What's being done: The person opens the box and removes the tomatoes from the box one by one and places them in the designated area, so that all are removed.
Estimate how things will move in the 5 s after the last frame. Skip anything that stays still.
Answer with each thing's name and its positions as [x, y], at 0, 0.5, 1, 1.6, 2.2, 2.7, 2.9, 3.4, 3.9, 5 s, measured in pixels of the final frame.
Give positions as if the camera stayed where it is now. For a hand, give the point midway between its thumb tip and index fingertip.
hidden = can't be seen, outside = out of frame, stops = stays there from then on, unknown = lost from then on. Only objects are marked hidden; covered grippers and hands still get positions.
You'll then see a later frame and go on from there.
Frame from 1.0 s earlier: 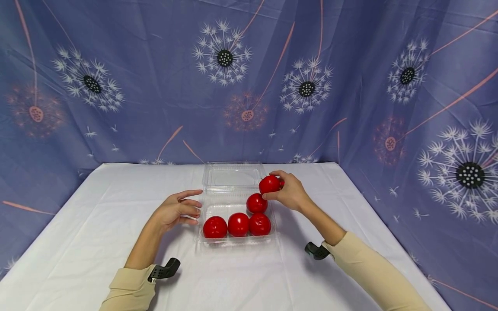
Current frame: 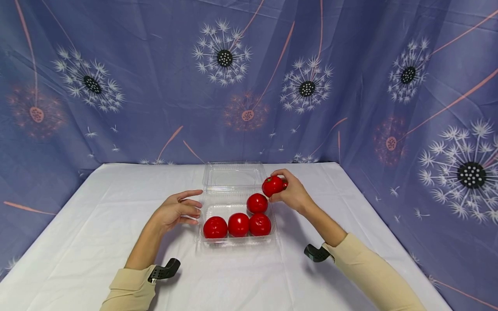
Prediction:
red tomato: [273, 187] [276, 188] [280, 186] [292, 185] [305, 180] [311, 181] [312, 182] [312, 184] stops
right hand: [271, 188] [271, 185] [275, 185] [289, 182] [306, 177] [312, 178] [314, 178] [315, 181] [314, 183] [314, 185]

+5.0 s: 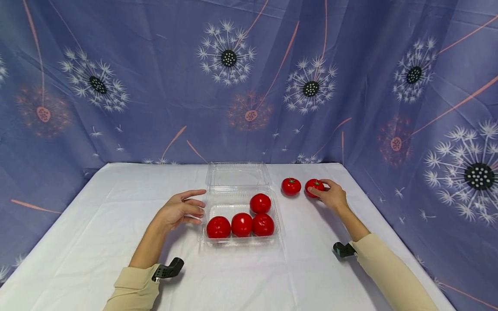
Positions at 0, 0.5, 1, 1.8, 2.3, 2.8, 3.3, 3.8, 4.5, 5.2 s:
right hand: [317, 185] [318, 184] [322, 177] [296, 175] [273, 186] [262, 194] [259, 199] [257, 203] [255, 205] [254, 206]

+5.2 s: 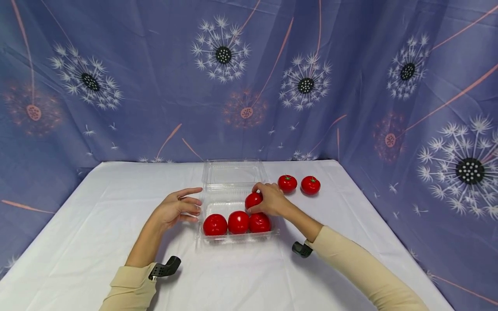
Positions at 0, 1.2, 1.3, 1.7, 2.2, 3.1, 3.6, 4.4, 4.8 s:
red tomato: [254, 203] [254, 200] [254, 199] [254, 194] [260, 188] [265, 186] [268, 186] [274, 186] [276, 185]
right hand: [250, 203] [250, 199] [251, 199] [251, 192] [257, 187] [262, 186] [263, 185] [269, 184] [272, 184]

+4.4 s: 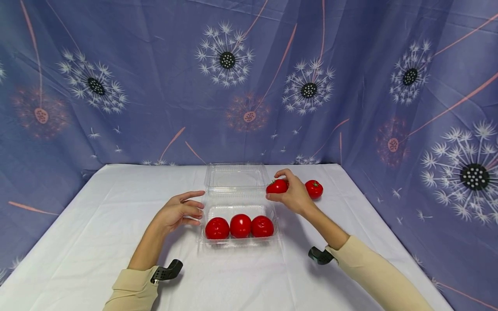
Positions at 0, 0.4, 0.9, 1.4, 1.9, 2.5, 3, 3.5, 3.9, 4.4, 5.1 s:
red tomato: [277, 190] [279, 188] [283, 190] [290, 193] [296, 198] [295, 202] stops
right hand: [272, 187] [274, 188] [278, 189] [286, 191] [293, 197] [292, 202] [292, 204] [292, 204] [293, 204] [293, 203] [290, 193]

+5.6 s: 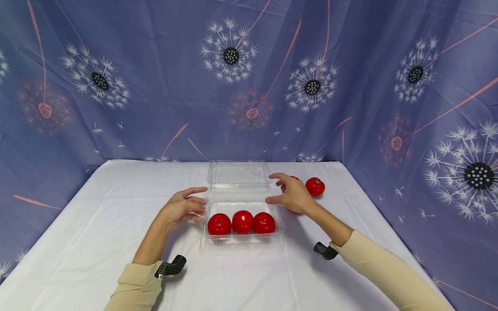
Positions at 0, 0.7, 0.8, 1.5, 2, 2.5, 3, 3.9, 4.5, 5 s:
red tomato: [219, 225] [219, 225] [219, 225] [219, 225] [219, 225] [219, 225] [219, 225] [219, 221] [221, 213] [229, 203]
right hand: [268, 190] [239, 200] [235, 202] [214, 215] [212, 223] [212, 224] [212, 227] [212, 222] [215, 213] [224, 202]

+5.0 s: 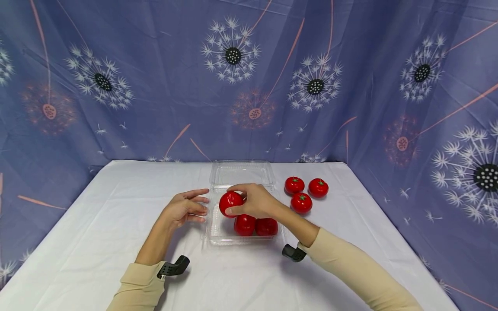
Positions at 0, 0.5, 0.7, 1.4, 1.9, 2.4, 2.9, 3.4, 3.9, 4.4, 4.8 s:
red tomato: [231, 204] [243, 198] [246, 197] [255, 194] [258, 193] [262, 192] [265, 191] [265, 190] [266, 192] stops
right hand: [226, 203] [239, 198] [243, 197] [250, 195] [252, 193] [253, 190] [257, 189] [259, 189] [264, 191] stops

